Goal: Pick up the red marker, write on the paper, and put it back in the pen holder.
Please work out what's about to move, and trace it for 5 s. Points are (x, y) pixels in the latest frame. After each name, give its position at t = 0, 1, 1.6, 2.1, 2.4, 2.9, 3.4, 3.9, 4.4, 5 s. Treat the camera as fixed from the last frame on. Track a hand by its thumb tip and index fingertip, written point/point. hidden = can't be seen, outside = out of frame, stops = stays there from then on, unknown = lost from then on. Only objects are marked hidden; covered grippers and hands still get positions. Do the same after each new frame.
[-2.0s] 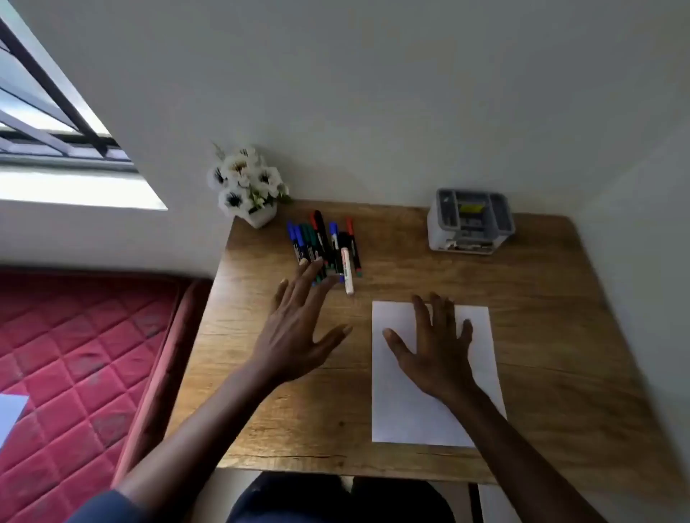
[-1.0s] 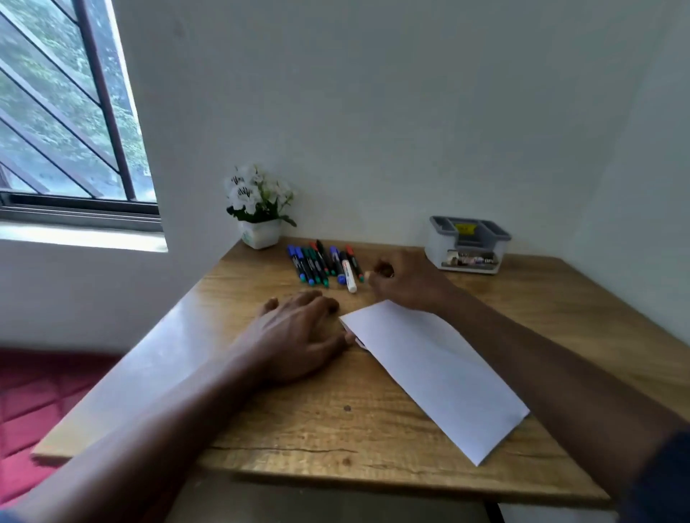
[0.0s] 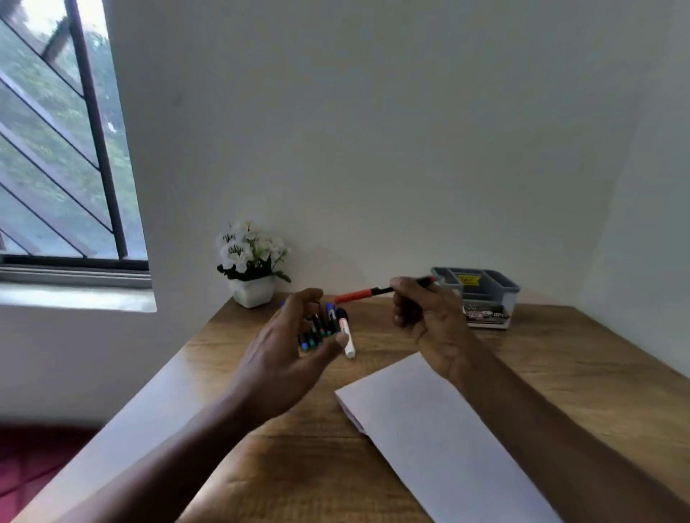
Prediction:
slim red marker: (386, 290) (388, 321) (409, 309) (410, 313) (409, 390) (425, 400) (401, 388) (392, 376) (384, 381) (386, 380)
red marker cap: (353, 295) (355, 328) (335, 356) (322, 360) (314, 363) stops
left hand: (349, 337)/(331, 294) (349, 315)/(361, 327) (342, 357)/(329, 353) (339, 350)/(299, 329) (335, 380)/(277, 340) (337, 400)/(282, 350) (332, 400)/(286, 353) (330, 408)/(284, 343) stops
right hand: (391, 286)/(391, 288) (373, 314)/(353, 326) (397, 301)/(389, 309) (389, 300)/(377, 303) (380, 390)/(382, 382) (375, 376)/(370, 388) (341, 410)/(344, 408) (340, 412)/(347, 416) (330, 421)/(342, 424) (332, 419)/(344, 420)

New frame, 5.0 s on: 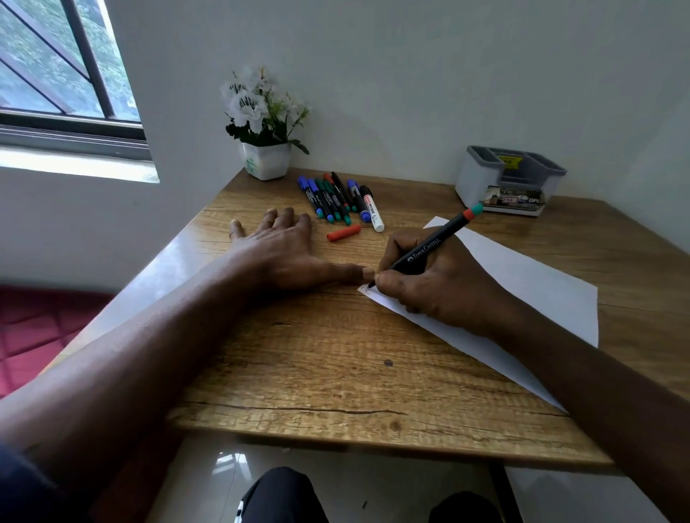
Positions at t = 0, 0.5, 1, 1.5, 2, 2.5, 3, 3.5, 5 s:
slim red marker: (428, 246) (430, 245) (434, 242) (434, 241) (436, 239) (450, 235) (462, 188) (455, 196) (433, 204)
red marker cap: (343, 233) (343, 233) (343, 233) (343, 233) (343, 233) (343, 233) (343, 233) (354, 230) (372, 214)
left hand: (363, 268)/(309, 212) (363, 268)/(309, 213) (364, 269)/(309, 213) (363, 268)/(310, 212) (364, 269)/(310, 214) (365, 268)/(310, 214) (366, 255)/(322, 209) (365, 228)/(351, 211) (362, 212)/(365, 212)
right hand: (371, 278)/(384, 280) (372, 275)/(383, 278) (377, 269)/(389, 276) (377, 268)/(390, 273) (380, 265)/(391, 273) (392, 252)/(398, 260) (433, 183)/(412, 189) (426, 197)/(412, 198) (404, 202)/(397, 208)

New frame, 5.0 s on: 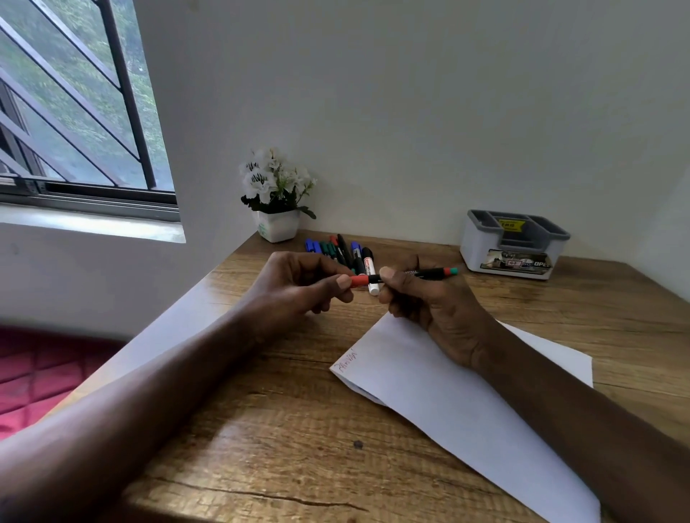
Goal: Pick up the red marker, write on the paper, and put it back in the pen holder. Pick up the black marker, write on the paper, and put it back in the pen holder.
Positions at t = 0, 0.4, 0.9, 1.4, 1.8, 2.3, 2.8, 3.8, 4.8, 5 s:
slim red marker: (408, 276) (405, 278) (464, 242) (514, 181) (486, 191) (482, 210) stops
red marker cap: (357, 281) (359, 285) (443, 206) (537, 154) (489, 168) (483, 189) (482, 196) stops
white-barrelled black marker: (371, 271) (371, 271) (371, 271) (371, 271) (371, 271) (371, 271) (371, 271) (386, 237) (383, 270) (391, 276)
black marker cap: (367, 252) (367, 252) (367, 252) (367, 252) (367, 252) (367, 252) (367, 252) (369, 209) (345, 278) (343, 292)
left hand: (347, 280)/(352, 278) (349, 284)/(353, 283) (365, 307)/(315, 248) (362, 311)/(297, 269) (363, 313)/(300, 269) (362, 312)/(302, 267) (360, 315)/(298, 268) (354, 288)/(302, 244) (349, 273)/(366, 270) (346, 277)/(367, 276)
right hand: (386, 272)/(380, 276) (382, 275)/(375, 282) (465, 226)/(450, 217) (508, 183)/(552, 130) (482, 193)/(489, 150) (476, 202)/(483, 172) (376, 242)/(384, 245) (385, 241)/(378, 228) (388, 253)/(373, 262) (393, 253)/(379, 264)

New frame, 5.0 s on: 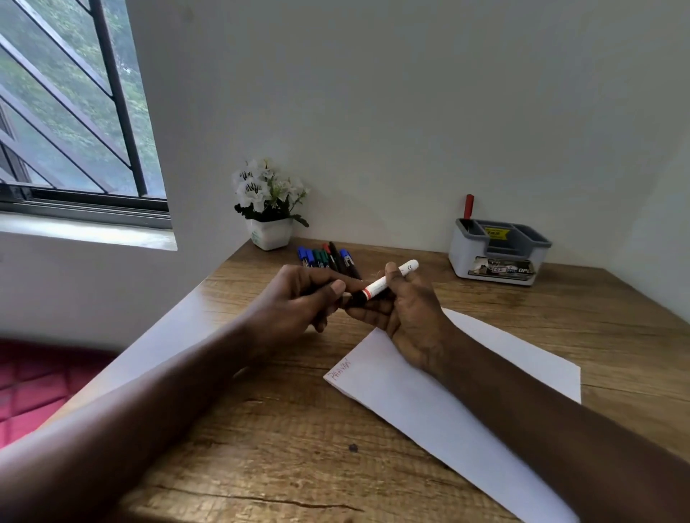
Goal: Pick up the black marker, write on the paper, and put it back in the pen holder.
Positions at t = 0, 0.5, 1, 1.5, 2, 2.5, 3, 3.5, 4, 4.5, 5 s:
white-barrelled black marker: (383, 284) (438, 267) (434, 263) (413, 266) (419, 322) (401, 322) (400, 322) (402, 322) (404, 319) (406, 317) (411, 313)
black marker cap: (336, 300) (345, 277) (366, 293) (367, 299) stops
left hand: (339, 285)/(360, 284) (364, 288)/(361, 271) (385, 298)/(363, 289) (360, 342)/(318, 288) (353, 339)/(319, 287) stops
right hand: (385, 261)/(371, 272) (452, 244)/(435, 256) (452, 245)/(427, 258) (406, 253)/(401, 262) (383, 321)/(378, 332) (360, 346)/(369, 346) (357, 344)/(375, 346) (361, 344)/(374, 343) (361, 340)/(373, 339) (365, 335)/(375, 335) (371, 332)/(381, 331)

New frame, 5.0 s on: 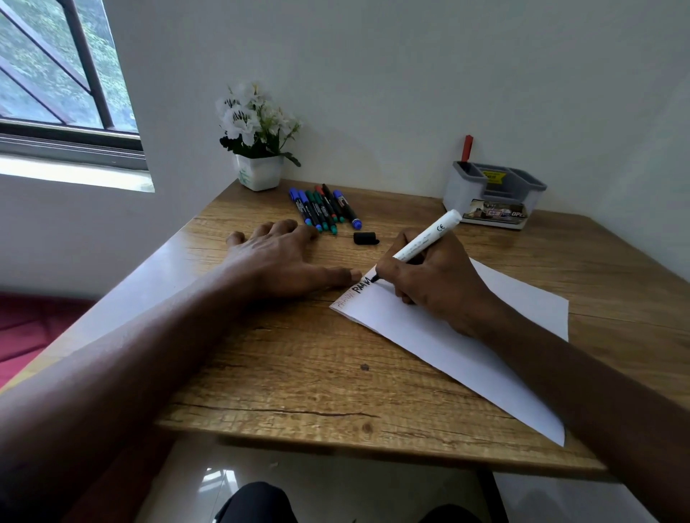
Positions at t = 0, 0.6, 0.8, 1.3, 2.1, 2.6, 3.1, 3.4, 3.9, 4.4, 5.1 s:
white-barrelled black marker: (417, 245) (415, 245) (417, 243) (461, 221) (461, 213) (443, 214) (442, 221) (443, 217) (459, 194) (475, 188) (475, 145)
black marker cap: (365, 238) (365, 238) (365, 238) (367, 239) (388, 214) (392, 215) (392, 222) (393, 217) (449, 159) (499, 155) (480, 125)
left hand: (357, 274)/(317, 225) (357, 272)/(316, 225) (357, 270)/(318, 225) (368, 233)/(368, 209) (383, 210)/(391, 212) (384, 200)/(385, 215) (385, 210)/(387, 221) (386, 203)/(390, 214) (398, 238)/(392, 214) (386, 249)/(391, 227) (388, 254)/(393, 226)
right hand: (375, 265)/(385, 265) (373, 261)/(384, 263) (377, 257)/(387, 261) (430, 207)/(417, 218) (444, 205)/(425, 214) (423, 207)/(415, 217) (423, 210)/(412, 224) (421, 212)/(408, 220) (485, 169)/(450, 167) (470, 183)/(512, 141) (471, 151)/(482, 117)

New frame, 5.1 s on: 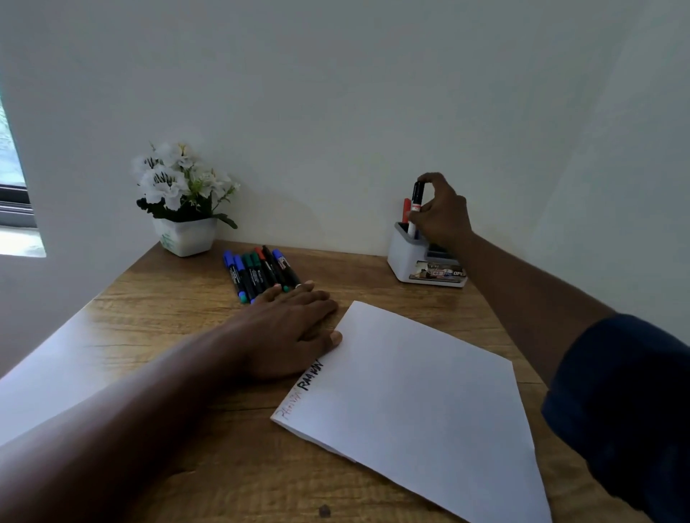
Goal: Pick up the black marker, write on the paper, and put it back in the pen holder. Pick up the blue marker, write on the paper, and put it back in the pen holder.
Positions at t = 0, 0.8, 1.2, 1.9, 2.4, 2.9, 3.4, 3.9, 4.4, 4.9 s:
white-barrelled black marker: (415, 210) (410, 231) stops
black marker cap: (418, 192) (410, 219) stops
thick blue marker: (287, 270) (287, 270) (283, 272) (344, 258) (355, 314) (363, 321) (398, 289) (393, 289) (427, 312) (404, 342)
blue marker cap: (277, 254) (277, 254) (276, 255) (325, 240) (306, 294) (308, 295) (297, 299) (303, 311) (296, 312) (296, 312)
slim blue marker: (235, 277) (235, 277) (235, 277) (235, 277) (235, 277) (235, 277) (235, 277) (235, 277) (221, 273) (211, 274)
left hand: (340, 332)/(342, 296) (335, 325)/(340, 301) (327, 344)/(327, 311) (311, 268)/(301, 235) (320, 300)/(325, 293) (315, 288)/(315, 300) (300, 307)/(302, 289) (307, 301)/(297, 289) (321, 318)/(262, 280) (316, 347)/(246, 288)
right hand: (412, 215)/(419, 184) (344, 230)/(341, 232) (283, 272)/(292, 265) (340, 267)/(332, 270) (322, 305)/(319, 312) (317, 301)/(324, 313) (368, 280)/(358, 260) (360, 293)/(358, 271) (372, 264)/(348, 297) (346, 312)/(329, 327)

